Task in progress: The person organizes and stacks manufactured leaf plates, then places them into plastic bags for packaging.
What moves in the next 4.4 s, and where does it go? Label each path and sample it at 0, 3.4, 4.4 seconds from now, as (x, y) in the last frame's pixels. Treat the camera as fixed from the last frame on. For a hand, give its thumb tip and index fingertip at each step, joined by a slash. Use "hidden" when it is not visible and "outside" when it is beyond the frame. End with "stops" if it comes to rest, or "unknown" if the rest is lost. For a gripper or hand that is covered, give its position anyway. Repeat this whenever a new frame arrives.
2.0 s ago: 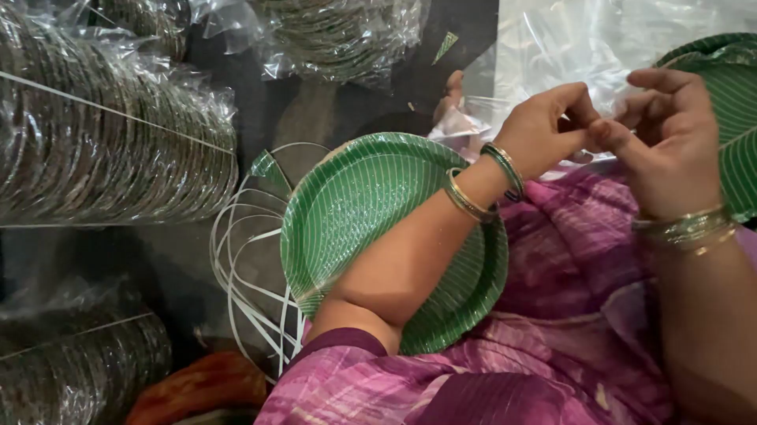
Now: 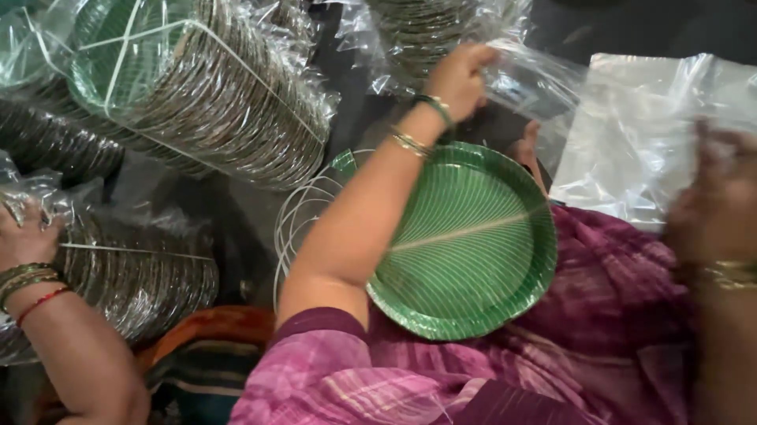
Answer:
small stack of green leaf plates: (455, 242) (455, 242) outside
left hand: (477, 71)/(500, 55) (611, 113)/(627, 69) (508, 207)/(495, 188)
right hand: (687, 186)/(673, 122) outside outside

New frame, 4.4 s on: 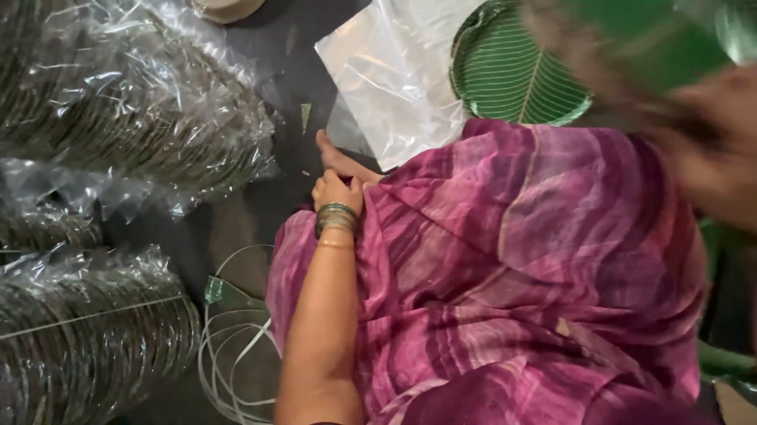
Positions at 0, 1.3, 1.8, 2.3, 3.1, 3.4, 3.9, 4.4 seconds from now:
small stack of green leaf plates: (645, 47) outside hidden hidden hidden hidden hidden hidden
green leaf plate: (520, 68) (707, 1) outside outside stops
left hand: (357, 182)/(336, 177) (317, 176)/(294, 193) (331, 173)/(318, 173) (332, 189)/(320, 186) (356, 141)/(340, 134) (383, 133)/(362, 135) (421, 137)/(413, 146) (521, 34)/(520, 29)
right hand: (684, 161)/(673, 125) outside outside outside (673, 262)/(688, 235) (646, 258)/(640, 241) (672, 197)/(673, 187) (752, 47)/(739, 52)

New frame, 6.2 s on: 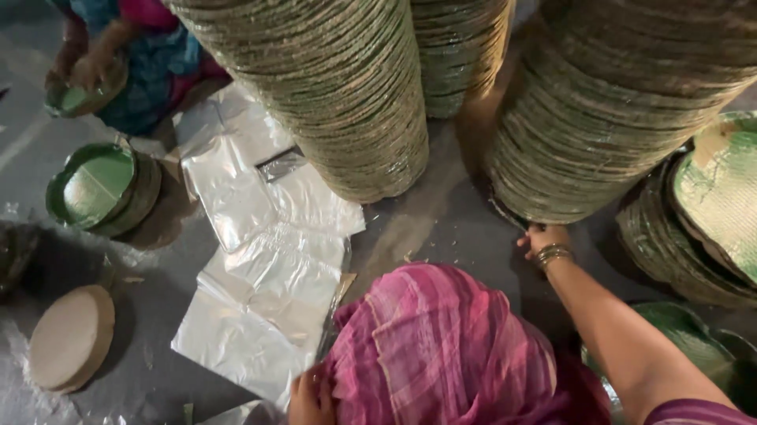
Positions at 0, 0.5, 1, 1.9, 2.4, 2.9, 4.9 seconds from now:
tall stack of leaf plates: (609, 106) (613, 132) (581, 151) (588, 125) (588, 125) hidden hidden
bunch of green leaf plates: hidden hidden hidden hidden hidden (242, 390) (310, 379)
right hand: (531, 221)/(532, 215) (510, 247)/(506, 254) (478, 283)/(481, 285) (540, 297)/(525, 276) unknown

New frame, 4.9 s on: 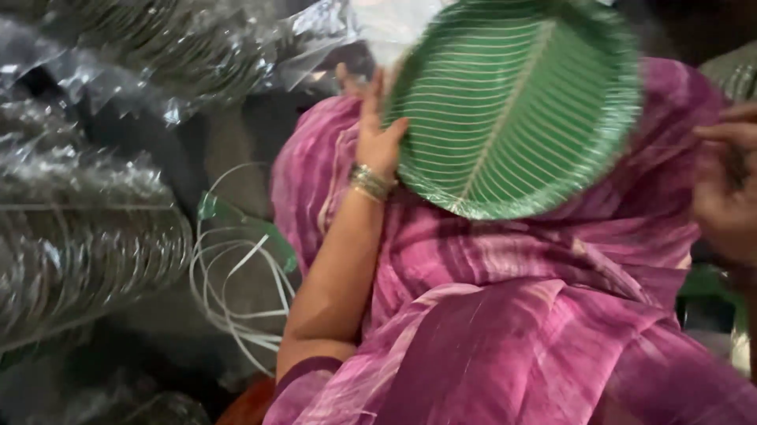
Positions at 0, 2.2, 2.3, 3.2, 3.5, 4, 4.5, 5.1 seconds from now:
bunch of green leaf plates: (515, 106) (543, 83) (527, 101) (523, 103) (519, 102) (517, 100) (518, 110) (507, 79)
left hand: (412, 123)/(392, 74) (424, 89)/(423, 56) (423, 76)/(427, 57) (441, 108)/(444, 70) (445, 141)/(430, 78) (442, 137)/(432, 71) (437, 135)/(435, 70) (404, 110)/(391, 59)

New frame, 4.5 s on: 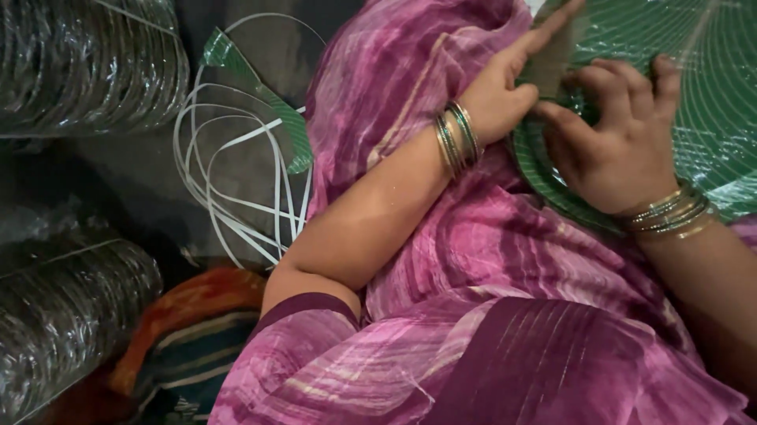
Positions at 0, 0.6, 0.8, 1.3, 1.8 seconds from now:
bunch of green leaf plates: (656, 100) (666, 55) (680, 55) (670, 61) (664, 53)
left hand: (528, 97)/(567, 11) (503, 53)/outside (515, 49)/outside (507, 64)/outside (523, 40)/outside
right hand: (554, 134)/(543, 111) (593, 171)/(577, 154) (559, 182)/(550, 156) (581, 180)/(597, 126) (597, 175)/(651, 75)

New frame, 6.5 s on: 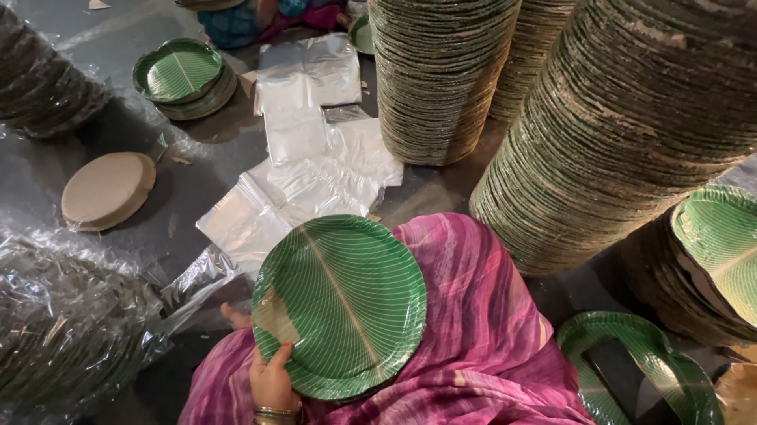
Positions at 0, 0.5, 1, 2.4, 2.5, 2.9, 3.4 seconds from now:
bunch of green leaf plates: (339, 305) (340, 307) (347, 242) (350, 257) (357, 259) (357, 261) (324, 284)
left hand: (287, 343)/(281, 328) (285, 344)/(275, 326) (294, 285)/(274, 272) (374, 343)/(301, 286) (378, 341)/(306, 286) (381, 342)/(310, 293) (311, 361)/(261, 321)

